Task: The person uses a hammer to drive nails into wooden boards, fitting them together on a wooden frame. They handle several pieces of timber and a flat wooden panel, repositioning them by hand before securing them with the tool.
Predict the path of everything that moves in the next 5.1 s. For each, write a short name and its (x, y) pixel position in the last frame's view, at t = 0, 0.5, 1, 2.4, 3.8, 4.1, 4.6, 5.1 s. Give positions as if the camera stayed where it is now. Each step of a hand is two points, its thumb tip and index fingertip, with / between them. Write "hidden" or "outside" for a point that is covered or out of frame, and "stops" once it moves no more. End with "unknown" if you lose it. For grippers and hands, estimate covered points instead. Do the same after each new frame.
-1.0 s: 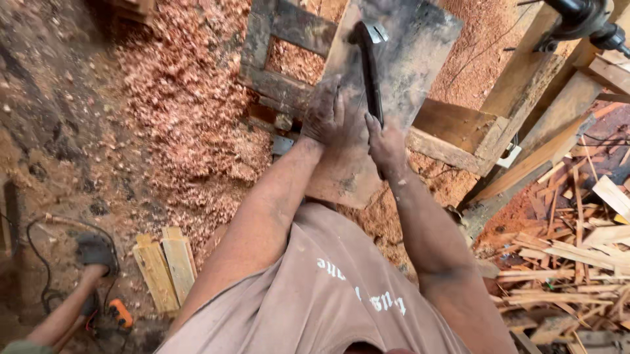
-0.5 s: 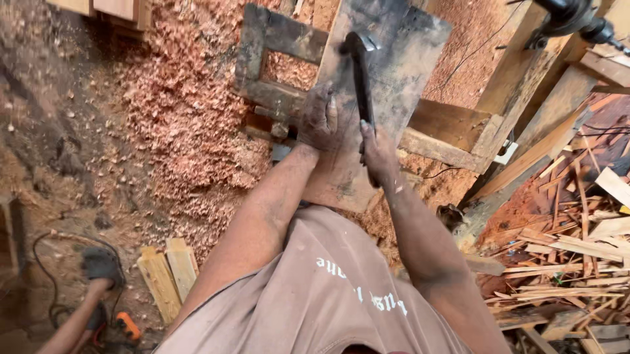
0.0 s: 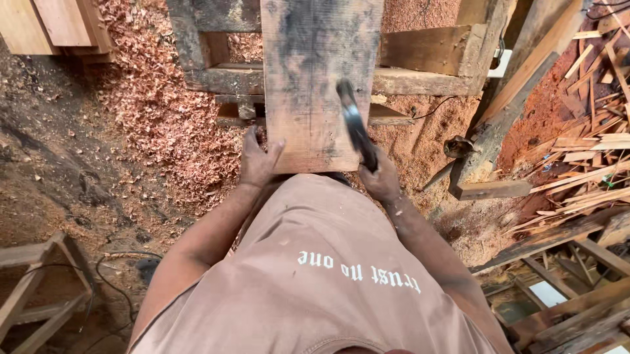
black-handled claw hammer: (356, 128) (429, 123) (469, 137) (369, 110) (347, 117) (347, 117) (347, 117) (337, 91)
dark-stained flat wooden panel: (319, 64) (326, 66) (323, 63) (313, 75) (219, 47) (294, 55) (308, 63) (308, 63)
left hand: (280, 138)/(258, 123) (296, 145)/(269, 131) (297, 147)/(266, 131) (289, 159)/(271, 143) (251, 182)/(210, 181) (308, 158)/(305, 140) (324, 118)/(327, 118) outside
right hand: (360, 163)/(366, 142) (407, 152)/(406, 139) (412, 147)/(418, 138) (362, 151)/(376, 134) (436, 163)/(435, 162) (430, 167)/(430, 166) (348, 141)/(356, 133) (341, 137)/(359, 122)

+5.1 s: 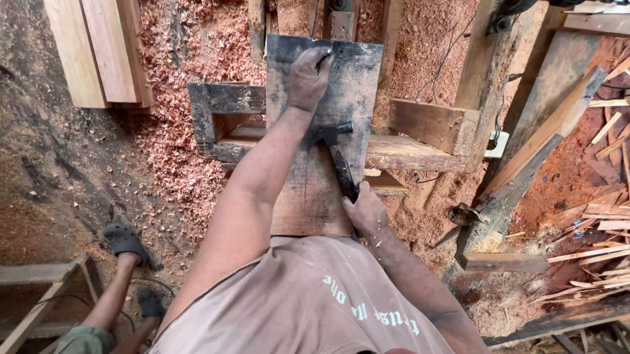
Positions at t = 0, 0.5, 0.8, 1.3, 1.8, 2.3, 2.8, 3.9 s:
black-handled claw hammer: (340, 162) (362, 163) (390, 95) (387, 71) (377, 74) (377, 83) (381, 82) (393, 69)
small metal nail: (328, 53) (335, 38) (339, 42) (338, 45) (337, 47) (336, 50) (336, 50) hidden
left hand: (332, 56)/(331, 54) (335, 41)/(335, 37) (337, 45)/(336, 39) (342, 48)/(341, 43) (341, 48)/(343, 42) (309, 92)/(308, 78) (314, 93)/(312, 76) (321, 95)/(319, 81)
right hand: (343, 202)/(361, 188) (367, 203)/(376, 193) (388, 141)/(401, 119) (380, 105)/(388, 99) (373, 103)/(385, 98) (378, 115)/(383, 107) (376, 122)/(383, 104) (383, 108)/(389, 101)

